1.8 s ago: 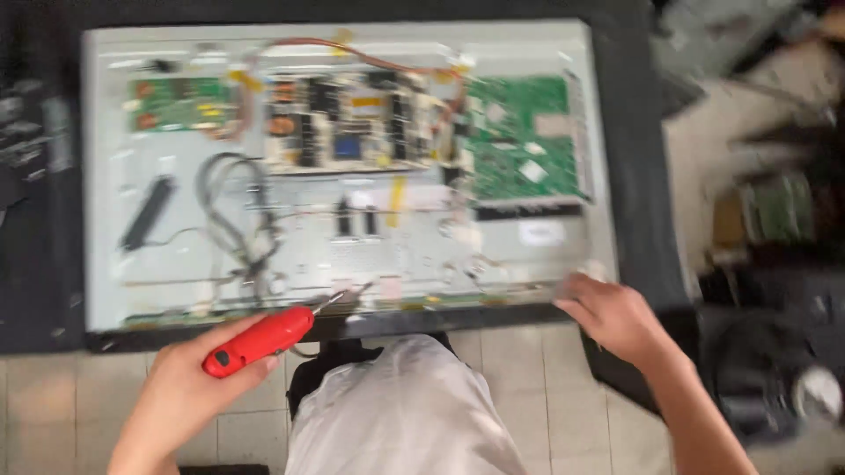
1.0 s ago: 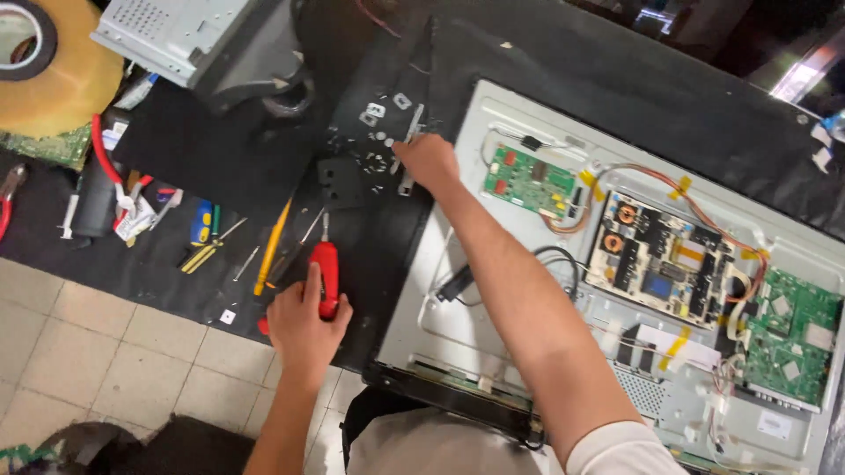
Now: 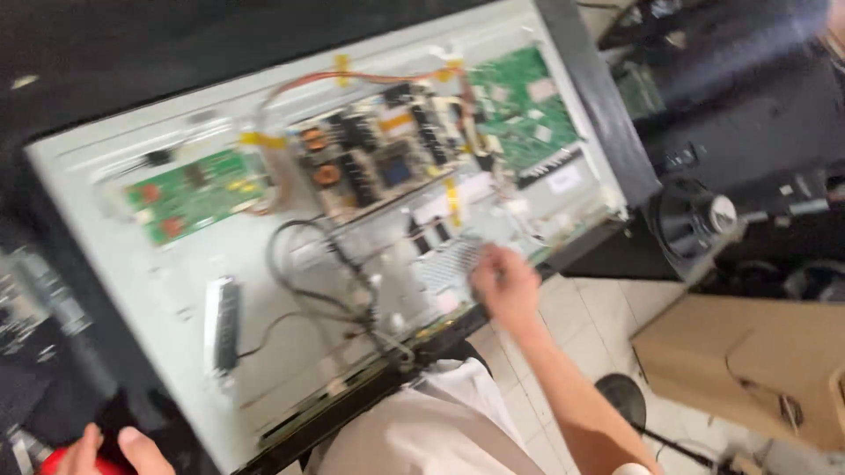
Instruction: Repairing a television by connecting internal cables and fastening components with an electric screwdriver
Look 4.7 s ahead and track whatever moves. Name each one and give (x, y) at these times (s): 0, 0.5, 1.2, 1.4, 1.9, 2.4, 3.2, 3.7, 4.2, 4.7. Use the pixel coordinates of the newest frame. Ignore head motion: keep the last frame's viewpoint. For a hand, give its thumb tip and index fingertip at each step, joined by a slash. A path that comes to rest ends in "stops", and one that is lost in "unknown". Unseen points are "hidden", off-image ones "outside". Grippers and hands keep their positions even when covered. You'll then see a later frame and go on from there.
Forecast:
white internal cable: (581, 218) (581, 218) (613, 200) (604, 202) (610, 202) (611, 203) (607, 199) (604, 197) (611, 198) (614, 200)
right hand: (485, 268)/(480, 259) (621, 225)/(627, 217) (629, 220)/(635, 214) (641, 218)/(643, 209) (620, 223)/(629, 221) (623, 221)/(625, 223) (620, 209)/(622, 219) (612, 197)/(616, 209) (626, 207)/(629, 214) (625, 225)/(619, 232)

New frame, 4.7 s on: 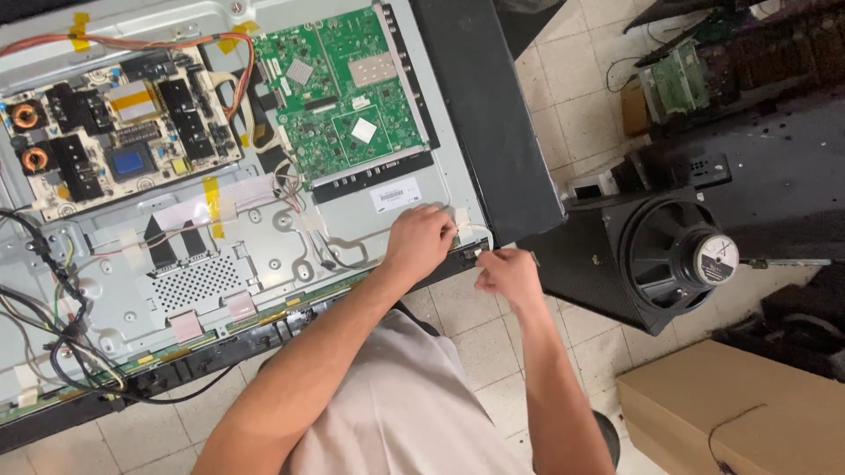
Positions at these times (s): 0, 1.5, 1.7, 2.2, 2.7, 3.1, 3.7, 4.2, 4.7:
white internal cable: (473, 230) (476, 228) (474, 223) (471, 225) (476, 230) (477, 215) (399, 222) (128, 304) (182, 227)
left hand: (454, 232)/(449, 236) (452, 228)/(447, 235) (453, 227)/(447, 235) (461, 231)/(452, 236) (457, 230)/(454, 236) (463, 224)/(451, 239) (362, 253)/(353, 259) (156, 291)/(165, 295) (148, 237)/(157, 235)
right hand: (481, 264)/(478, 272) (506, 245)/(512, 251) (485, 234)/(494, 241) (483, 225)/(497, 252) (505, 249)/(514, 269) (512, 201)/(521, 225) (512, 219)/(488, 221) (342, 273)/(336, 253) (393, 296)/(389, 290)

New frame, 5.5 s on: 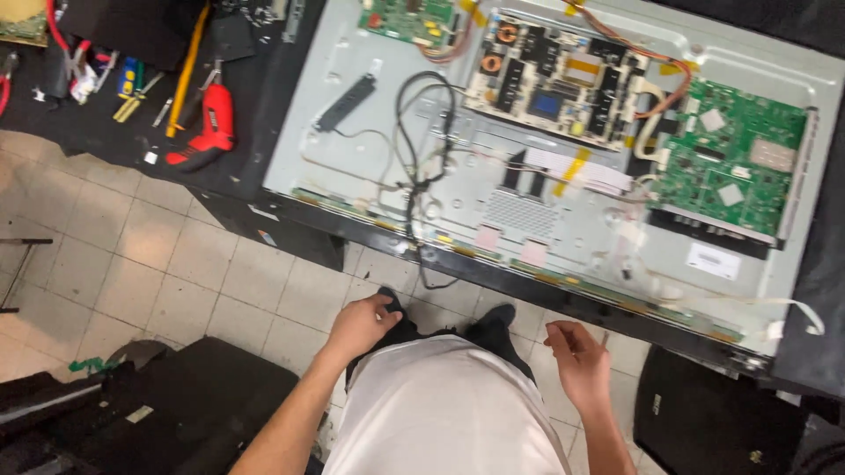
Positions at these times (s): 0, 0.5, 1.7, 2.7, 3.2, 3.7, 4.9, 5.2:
black power cord: (420, 178) (423, 183) (439, 186) (506, 236) (531, 268) (646, 268) (433, 193) (438, 177)
left hand: (399, 314)/(389, 302) (289, 284)/(291, 273) (410, 298)/(420, 265) (222, 342)/(223, 339) unknown
right hand: (553, 330)/(546, 332) (404, 283)/(420, 277) (423, 234)/(437, 237) (516, 120)/(528, 128) (548, 185)/(556, 169) (643, 158)/(637, 139) (549, 168)/(561, 156) (429, 254)/(448, 254)

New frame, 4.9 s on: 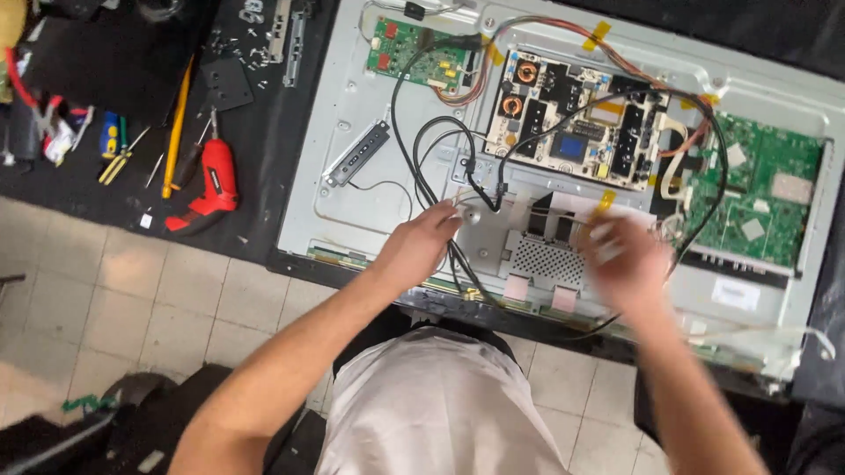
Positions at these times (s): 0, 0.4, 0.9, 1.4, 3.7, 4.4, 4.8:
TV panel with circuit boards: (561, 185) (561, 185) (561, 185) (561, 185) (551, 164) (534, 190) (522, 180)
left hand: (445, 239)/(459, 225) (354, 249)/(361, 240) (285, 272)/(293, 287) (356, 286)/(364, 289) (445, 284)/(445, 290) (427, 276)/(431, 284) (430, 280)/(437, 281)
right hand: (585, 231)/(595, 218) (462, 315)/(482, 315) (466, 315)/(482, 315) (516, 346)/(510, 352) (473, 328)/(471, 318) (639, 400)/(629, 394) (830, 279)/(798, 298)

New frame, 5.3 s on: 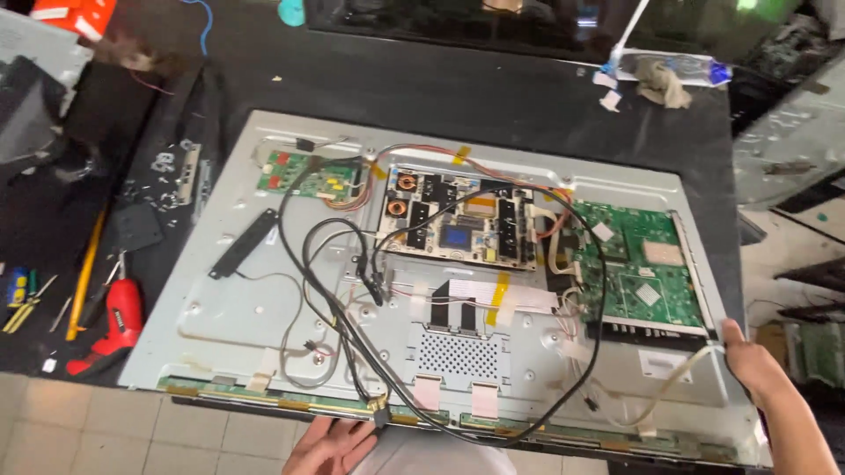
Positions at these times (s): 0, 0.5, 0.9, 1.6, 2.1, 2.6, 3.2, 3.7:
TV panel with circuit boards: (456, 284) (461, 289) (463, 303) (466, 282) (461, 279) (461, 283) (461, 279) (458, 256)
left hand: (343, 433)/(340, 401) (314, 422)/(319, 428) (86, 400)/(148, 396) (202, 210)/(195, 244) (203, 209)/(194, 239) (203, 215)/(193, 244) (200, 215)/(184, 251) (203, 223)/(175, 247)
right hand: (727, 316)/(736, 356) (722, 326)/(729, 374) (723, 330)/(728, 376) (732, 321)/(738, 357) (739, 320)/(735, 354) (730, 358)/(733, 354) (737, 323)/(735, 381) (733, 325)/(741, 366)

